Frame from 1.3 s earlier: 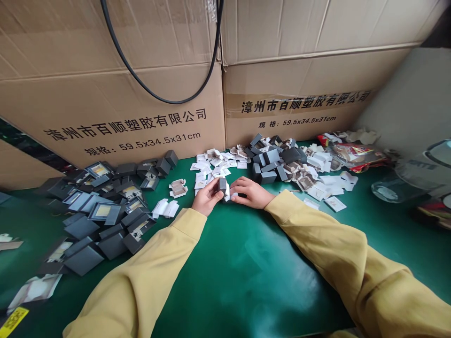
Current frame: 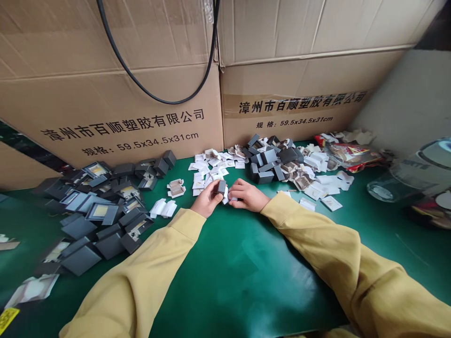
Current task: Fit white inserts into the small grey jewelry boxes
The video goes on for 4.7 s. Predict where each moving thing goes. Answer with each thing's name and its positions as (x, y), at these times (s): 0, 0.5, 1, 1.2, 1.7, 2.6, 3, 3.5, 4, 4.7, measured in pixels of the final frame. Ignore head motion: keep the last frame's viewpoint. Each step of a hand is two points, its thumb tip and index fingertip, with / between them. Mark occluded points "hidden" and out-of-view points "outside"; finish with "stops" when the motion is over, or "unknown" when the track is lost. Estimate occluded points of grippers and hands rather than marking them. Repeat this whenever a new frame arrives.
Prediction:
small grey jewelry box: (223, 189) (225, 191) (226, 190) (226, 192) (226, 191) (226, 190) (226, 190) (224, 190) (226, 192) (235, 190)
white box insert: (225, 195) (228, 196) (231, 194) (232, 195) (231, 194) (229, 197) (229, 198) (228, 196) (231, 196) (237, 194)
right hand: (230, 205)/(231, 202) (230, 198)/(229, 188) (230, 200)/(227, 193) (231, 201)/(229, 196) (230, 203)/(226, 192) (231, 201)/(228, 199) (230, 201)/(229, 199) (231, 204)/(227, 200) (240, 191)/(231, 186) (236, 188)/(241, 190)

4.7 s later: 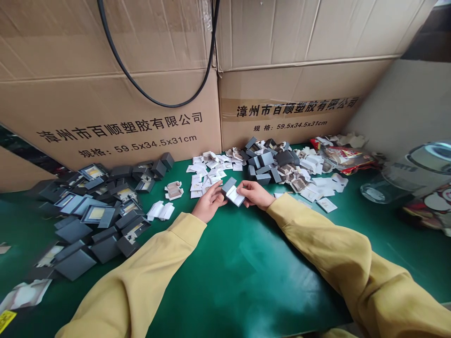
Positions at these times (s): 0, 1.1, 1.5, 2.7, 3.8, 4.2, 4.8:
white box insert: (235, 196) (230, 203) (230, 205) (229, 209) (233, 200) stops
left hand: (224, 195)/(223, 181) (229, 197)/(230, 199) (229, 199)/(229, 203) (228, 199)/(225, 209) (226, 196)/(229, 197) (227, 198)/(229, 199) (226, 196)/(228, 202)
right hand: (234, 190)/(239, 192) (230, 198)/(235, 200) (228, 200)/(231, 201) (232, 198)/(233, 195) (233, 192)/(235, 189) (232, 195)/(235, 190) (232, 196)/(235, 191)

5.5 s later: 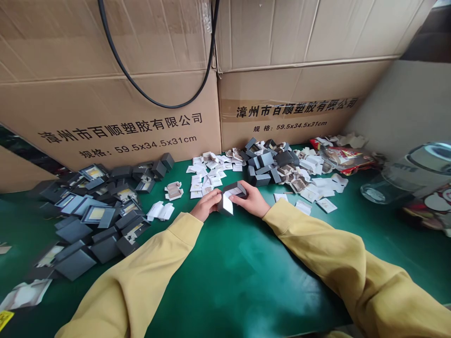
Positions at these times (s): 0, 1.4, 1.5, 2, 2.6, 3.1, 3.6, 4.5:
small grey jewelry box: (231, 197) (235, 194) (237, 195) (297, 154) (304, 147) hidden hidden hidden
left hand: (223, 195)/(225, 197) (224, 204)/(234, 192) (224, 205)/(234, 193) (281, 165)/(297, 153) (296, 154)/(307, 143) (199, 203)/(205, 198) (199, 213)/(199, 225) (219, 210)/(222, 213)
right hand: (231, 197)/(233, 190) (235, 194)/(238, 196) (234, 196)/(237, 193) (294, 162)/(297, 156) (308, 155)/(314, 145) (269, 183)/(271, 198) (238, 195)/(240, 202) (213, 219)/(216, 225)

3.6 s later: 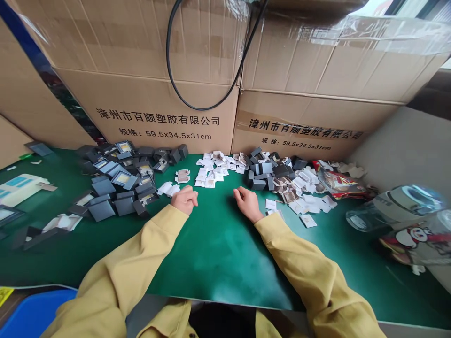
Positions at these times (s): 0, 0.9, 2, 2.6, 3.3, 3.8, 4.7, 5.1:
small grey jewelry box: hidden hidden hidden hidden (153, 180) (222, 181) stops
white box insert: (274, 213) (274, 213) (274, 213) (244, 199) (244, 197) (244, 197) (241, 196) (238, 199)
left hand: (199, 196)/(196, 206) (215, 196)/(217, 199) (227, 212)/(235, 213) (234, 209)/(239, 200) (162, 176)/(160, 177) (230, 203)/(236, 201) (235, 201)/(235, 193) (236, 202)/(232, 207)
right hand: (233, 191)/(234, 198) (209, 202)/(210, 208) (255, 164)/(254, 173) (247, 190)/(243, 199) (239, 195)/(236, 198) (247, 196)/(246, 187) (245, 196)/(246, 190) (243, 197)/(244, 197)

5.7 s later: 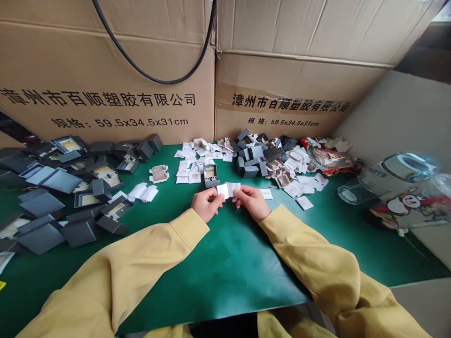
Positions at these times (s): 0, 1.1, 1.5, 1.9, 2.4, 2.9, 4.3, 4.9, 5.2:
small grey jewelry box: (210, 175) (210, 175) (210, 175) (216, 174) (211, 181) (216, 183) (222, 199) (225, 198) (225, 198)
white box insert: (227, 191) (230, 191) (232, 187) (233, 185) (237, 184) hidden (227, 197) (227, 193) (228, 193)
left hand: (224, 195)/(220, 204) (228, 198)/(223, 203) (217, 186)/(203, 163) (217, 192)/(216, 172) (212, 182)/(201, 164) (219, 191)/(211, 168) (230, 212)/(228, 178) stops
right hand: (235, 189)/(235, 196) (236, 191)/(238, 193) (237, 189)/(239, 190) stops

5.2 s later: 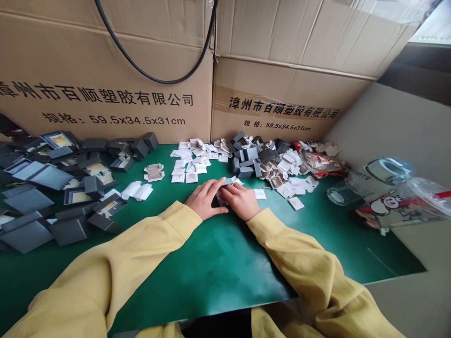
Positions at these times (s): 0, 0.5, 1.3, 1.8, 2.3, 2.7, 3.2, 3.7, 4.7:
left hand: (227, 210)/(225, 178) (226, 209)/(226, 181) (223, 210)/(226, 181) (222, 205)/(223, 178) (222, 206)/(224, 179) (222, 207)/(224, 179) (222, 207)/(226, 180) (221, 204)/(223, 177) (222, 203)/(222, 176)
right hand: (225, 194)/(222, 193) (225, 195)/(222, 194) (224, 195)/(220, 193) (223, 198)/(223, 197) (221, 199)/(219, 193) (222, 197)/(218, 190) (226, 199)/(216, 190) (239, 193)/(230, 188) (243, 186)/(243, 180)

